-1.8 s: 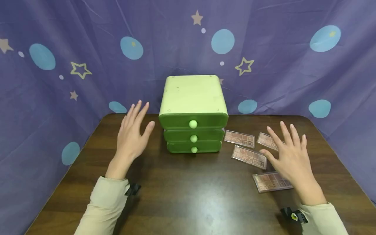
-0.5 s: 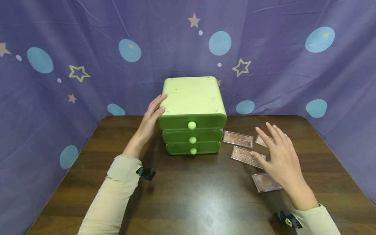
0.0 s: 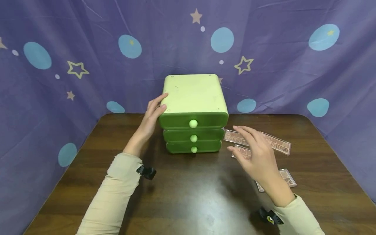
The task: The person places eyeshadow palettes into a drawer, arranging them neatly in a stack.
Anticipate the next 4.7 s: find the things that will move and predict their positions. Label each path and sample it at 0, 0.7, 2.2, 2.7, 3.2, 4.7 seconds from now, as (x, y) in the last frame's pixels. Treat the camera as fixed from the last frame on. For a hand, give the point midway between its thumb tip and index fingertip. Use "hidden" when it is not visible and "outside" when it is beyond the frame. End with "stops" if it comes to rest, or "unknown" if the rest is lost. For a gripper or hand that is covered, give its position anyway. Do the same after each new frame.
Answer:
green drawer with round knob: (193, 120) (193, 120) (194, 139) (194, 142) stops
clear-cased eyeshadow palette: (284, 178) (284, 178) (284, 178) (284, 178) (284, 178) (275, 179)
right hand: (227, 137) (190, 126) (190, 150) (190, 155) (191, 156) (273, 179)

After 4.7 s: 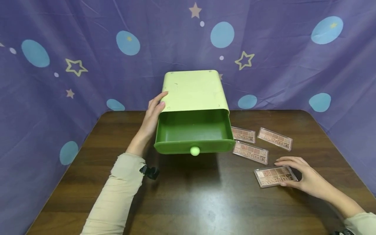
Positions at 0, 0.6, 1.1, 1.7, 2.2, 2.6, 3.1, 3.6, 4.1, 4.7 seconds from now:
clear-cased eyeshadow palette: (276, 176) (275, 177) (276, 172) (271, 160) (263, 142) (242, 132) (219, 127) (206, 129) (207, 132) (199, 138)
right hand: (274, 176) (272, 178) (273, 173) (271, 163) (263, 146) (243, 137) (219, 131) (205, 130) (206, 134) (208, 130)

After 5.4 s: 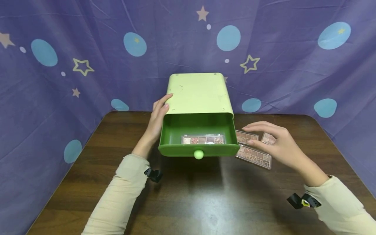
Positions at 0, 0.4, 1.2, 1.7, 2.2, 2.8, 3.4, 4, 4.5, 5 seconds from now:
clear-cased eyeshadow palette: (254, 157) (254, 157) (254, 157) (254, 157) (255, 157) (263, 151) (270, 146) (261, 139) (242, 132) (224, 130)
right hand: (243, 138) (253, 147) (257, 155) (251, 157) (253, 158) (261, 153) (269, 150) (262, 142) (241, 137) (223, 135)

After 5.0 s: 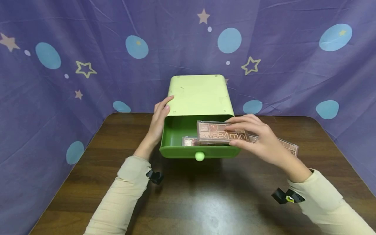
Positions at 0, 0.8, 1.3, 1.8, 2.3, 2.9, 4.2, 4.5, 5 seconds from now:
clear-cased eyeshadow palette: (222, 133) (210, 137) (207, 138) stops
right hand: (224, 136) (209, 139) (207, 139) (208, 140) (208, 140) (208, 140) (250, 135) (247, 136) (246, 140)

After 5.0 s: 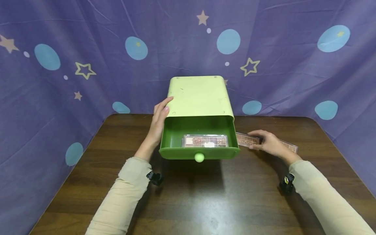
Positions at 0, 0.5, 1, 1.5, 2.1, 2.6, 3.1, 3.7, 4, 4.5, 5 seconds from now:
clear-cased eyeshadow palette: (247, 141) (247, 141) (249, 142) (255, 139) (269, 139) (265, 140) (243, 137) (219, 135) (212, 137) stops
right hand: (245, 141) (244, 143) (247, 144) (255, 144) (271, 145) (271, 147) (248, 144) (222, 137) (215, 139) (214, 141) (222, 137)

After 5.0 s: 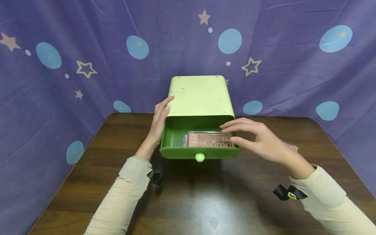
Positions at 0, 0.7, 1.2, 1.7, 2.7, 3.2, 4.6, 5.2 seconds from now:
clear-cased eyeshadow palette: (290, 146) (290, 146) (290, 146) (290, 146) (282, 146) (282, 147) hidden (228, 137)
right hand: (223, 136) (260, 139) (277, 144) (280, 145) (278, 150) (277, 151) (259, 145) (229, 141)

